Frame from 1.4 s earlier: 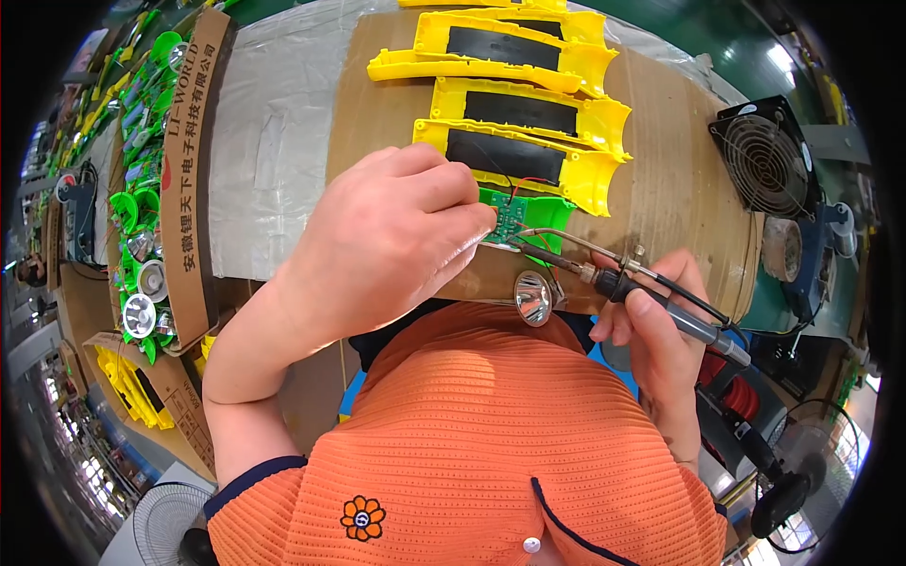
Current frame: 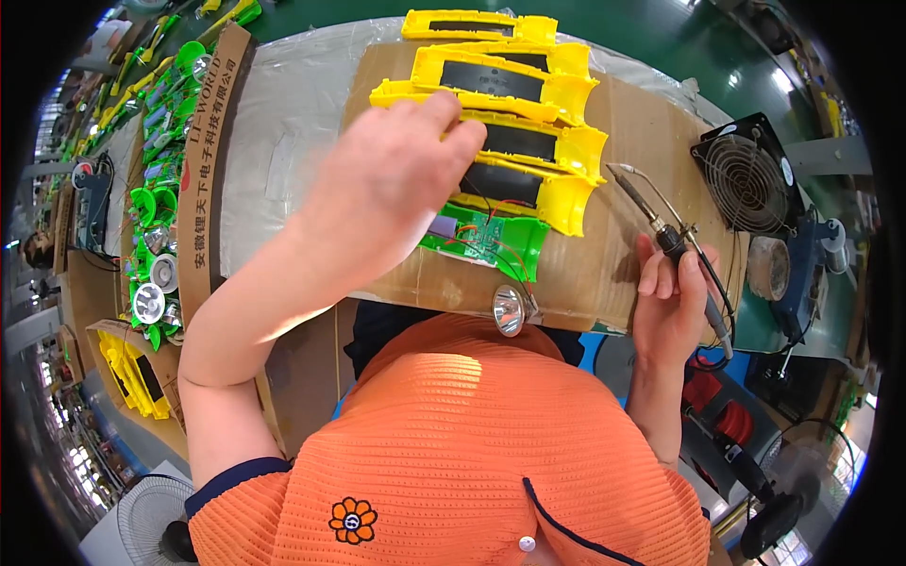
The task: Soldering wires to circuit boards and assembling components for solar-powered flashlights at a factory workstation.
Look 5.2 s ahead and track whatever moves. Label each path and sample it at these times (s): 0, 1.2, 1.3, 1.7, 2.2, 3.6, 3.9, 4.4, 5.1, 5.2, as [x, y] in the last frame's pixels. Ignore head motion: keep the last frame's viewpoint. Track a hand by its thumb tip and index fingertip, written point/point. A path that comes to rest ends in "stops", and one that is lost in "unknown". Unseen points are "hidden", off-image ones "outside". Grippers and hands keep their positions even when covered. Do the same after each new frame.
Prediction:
soldering iron: [674, 248] [683, 253] [681, 246] [684, 240] [685, 237] [599, 287] [587, 285] [582, 281] [659, 264] [664, 262]
green flashlight body with circuit board: hidden hidden hidden [155, 205] [373, 202] [475, 237] [476, 237] [476, 237] [480, 238] [498, 261]
left hand: [445, 175]/[471, 139] [247, 7]/outside [154, 86]/[157, 77] [142, 230]/[151, 192] [284, 217]/[325, 162] [454, 242]/[462, 230] [454, 238]/[459, 228] [454, 239]/[444, 236] [457, 243]/[467, 228] [491, 257]/[511, 236]
right hand: [689, 255]/[687, 255] [694, 264]/[694, 266] [699, 258]/[694, 261] [701, 253]/[692, 263] [699, 241]/[699, 240] [613, 288]/[625, 278] [597, 290]/[613, 281] [592, 284]/[607, 277] [680, 269]/[678, 267] [685, 268]/[680, 271]

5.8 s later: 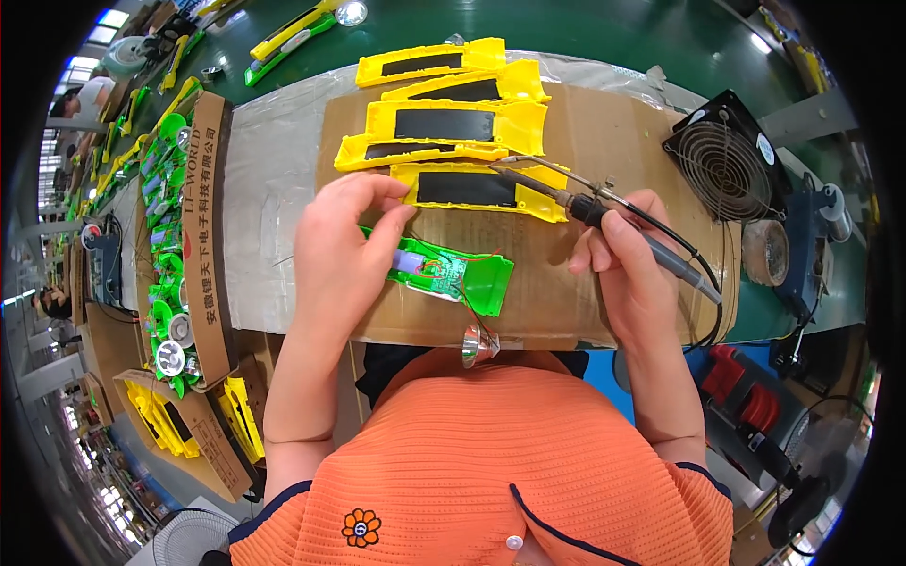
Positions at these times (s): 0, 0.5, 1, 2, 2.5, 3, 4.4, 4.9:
soldering iron: [597, 215] [615, 270] [594, 278] [596, 273] [637, 270] [647, 288] [646, 281] [641, 278]
yellow shell with solar panel: [471, 190] [529, 258] [526, 258] [528, 260] [530, 259] [548, 253] stops
left hand: [401, 206]/[398, 189] [463, 230]/[472, 227] [465, 235]/[474, 233] [465, 236]/[460, 237] [461, 235]/[453, 235] [465, 279]/[471, 264] [525, 262]/[521, 256] [529, 258]/[523, 253]
right hand: [615, 217]/[620, 218] [630, 267]/[640, 266] [604, 279]/[620, 270] [612, 270]/[623, 267] [652, 267]/[653, 268] [664, 292]/[666, 285] [656, 282]/[671, 278] [652, 279]/[665, 274]

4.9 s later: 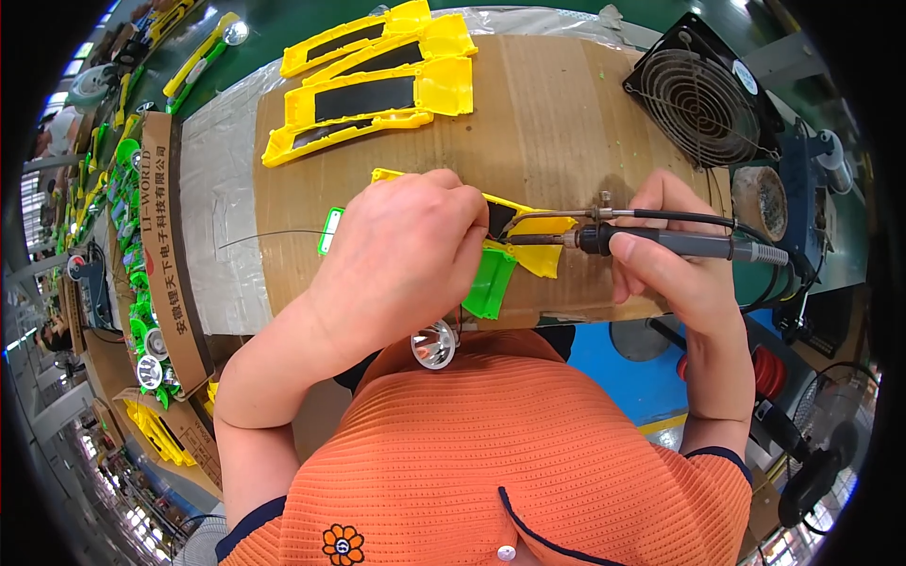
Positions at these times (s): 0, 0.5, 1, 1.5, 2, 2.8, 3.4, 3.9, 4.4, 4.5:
soldering iron: [606, 241] [601, 237] [637, 242] [616, 241] [605, 230] [634, 233] [617, 208] [617, 198] [595, 294] [582, 294]
green flashlight body with circuit board: [481, 279] [481, 279] [481, 279] [481, 279] [481, 279] [481, 279] [481, 279] [481, 279] [481, 279] [387, 258]
yellow shell with solar panel: [495, 219] [495, 219] [495, 219] [495, 219] [495, 219] [498, 218] [439, 180] [407, 181] stops
left hand: [472, 228]/[465, 224] [471, 228]/[467, 223] [473, 228]/[466, 223] [475, 226]/[464, 222] [472, 226]/[464, 224] [465, 221]/[456, 220] [409, 249]/[426, 228] [481, 322]/[514, 282] [282, 254]/[270, 222] [319, 266]/[318, 239]
right hand: [618, 240]/[636, 233] [612, 238]/[632, 231] [659, 238]/[661, 246] [631, 240]/[649, 231] [614, 230]/[635, 224] [654, 228]/[657, 249] [641, 208]/[641, 213] [644, 203]/[643, 217] [621, 296]/[626, 281] [602, 301]/[611, 280]

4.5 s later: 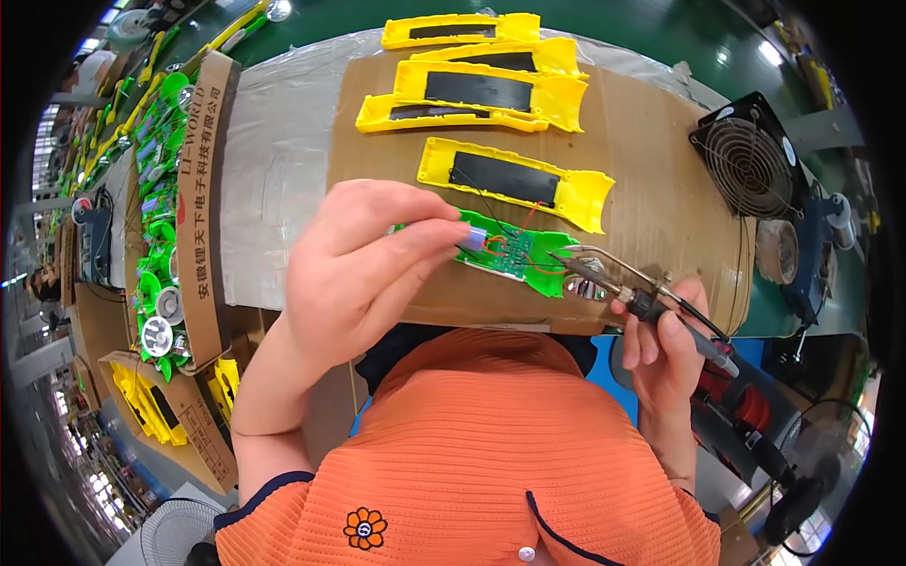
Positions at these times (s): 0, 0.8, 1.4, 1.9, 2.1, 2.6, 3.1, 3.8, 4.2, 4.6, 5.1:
soldering iron: [648, 308] [615, 313] [611, 314] [696, 254] [699, 252] [700, 258] [699, 264] [702, 248] [704, 229] [709, 239] [705, 245]
green flashlight body with circuit board: [495, 248] [510, 251] [512, 251] [511, 251] [511, 251] [475, 236] outside outside stops
yellow shell with solar panel: [508, 178] [508, 178] [508, 178] [508, 178] [530, 196] [466, 201] outside outside stops
green flashlight body with circuit board: hidden hidden hidden hidden hidden hidden hidden hidden hidden [154, 283] [181, 201]
yellow shell with solar panel: [484, 91] [484, 91] [484, 91] [484, 91] [484, 91] [484, 91] [484, 91] [477, 194] [475, 176] stops
left hand: [427, 242]/[443, 213] [472, 264]/[481, 256] [473, 263]/[479, 257] [486, 213]/[503, 195] [497, 187]/[529, 155] [417, 231]/[451, 167] [384, 10]/outside [440, 183]/[439, 171] [116, 278]/[116, 262] [146, 304]/[141, 274] [160, 249]/[158, 199]
right hand: [667, 316]/[672, 299] [627, 318]/[644, 305] [620, 323]/[639, 306] [711, 258]/[709, 268] [715, 261]/[714, 269] [714, 267]/[716, 270] [716, 273]/[714, 275] [711, 257]/[714, 268] [727, 233]/[705, 243] [724, 248]/[715, 277] [720, 249]/[717, 272]

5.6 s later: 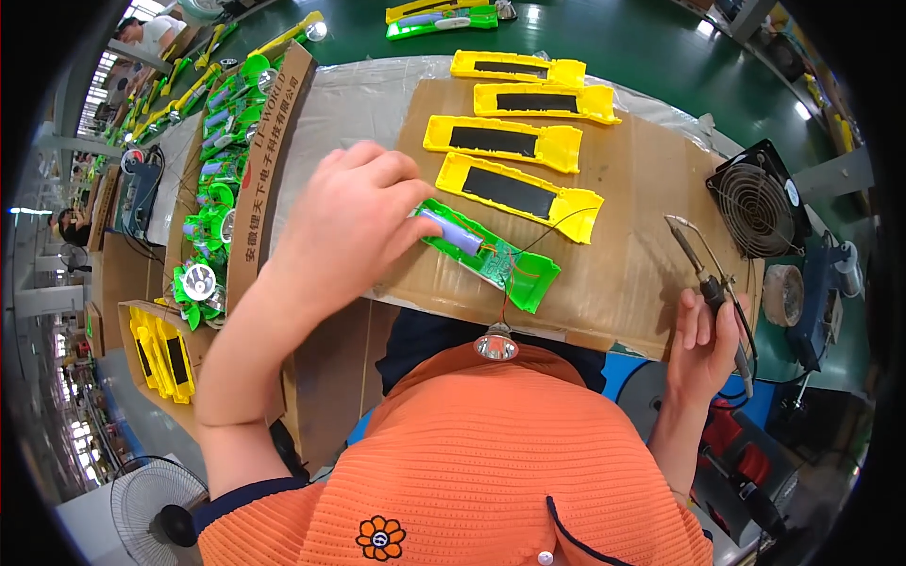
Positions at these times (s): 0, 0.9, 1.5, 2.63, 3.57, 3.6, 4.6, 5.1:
soldering iron: [713, 294] [618, 327] [592, 328] [587, 323] [668, 311] [668, 311] [690, 274] [692, 274]
green flashlight body with circuit board: [478, 250] [494, 269] [497, 267] hidden [512, 275] [513, 274] [519, 290] [519, 290]
left hand: [430, 236]/[436, 194] [478, 258]/[495, 252] [475, 267]/[483, 255] unknown
right hand: [727, 301]/[723, 311] [628, 335]/[644, 324] [601, 333]/[623, 328] [596, 330]/[618, 324] [684, 314]/[688, 321] [685, 315]/[689, 322] [707, 278]/[707, 286] [708, 281]/[709, 286]

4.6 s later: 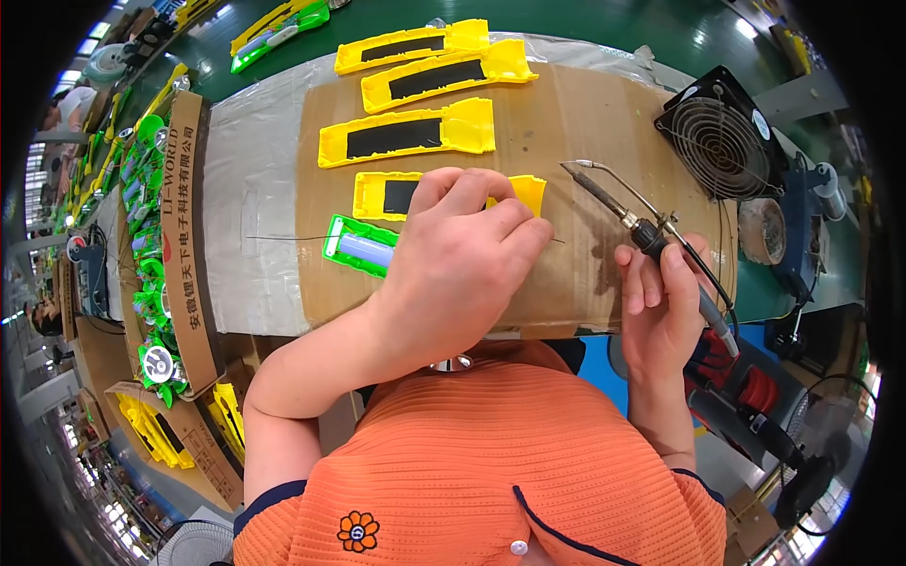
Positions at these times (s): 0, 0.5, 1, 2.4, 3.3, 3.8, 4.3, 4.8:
soldering iron: [651, 241] [653, 241] [589, 214] [574, 243] [580, 246] [574, 243] [611, 242] [632, 247]
yellow shell with solar panel: [418, 197] [418, 197] [488, 217] [504, 232] [506, 231] [505, 232] [516, 234] [517, 226]
left hand: [522, 248]/[540, 229] [517, 263]/[534, 249] [423, 220]/[422, 213] [448, 218]/[450, 216] [447, 218]/[451, 215] [449, 218]/[452, 214] [451, 219]/[455, 215] [445, 214]/[448, 210]
right hand: [672, 244]/[674, 251] [673, 247]/[676, 251] [610, 214]/[615, 213] [587, 243]/[602, 236] [593, 238]/[608, 234] [586, 243]/[601, 237] [627, 238]/[633, 233] [651, 245]/[654, 244]

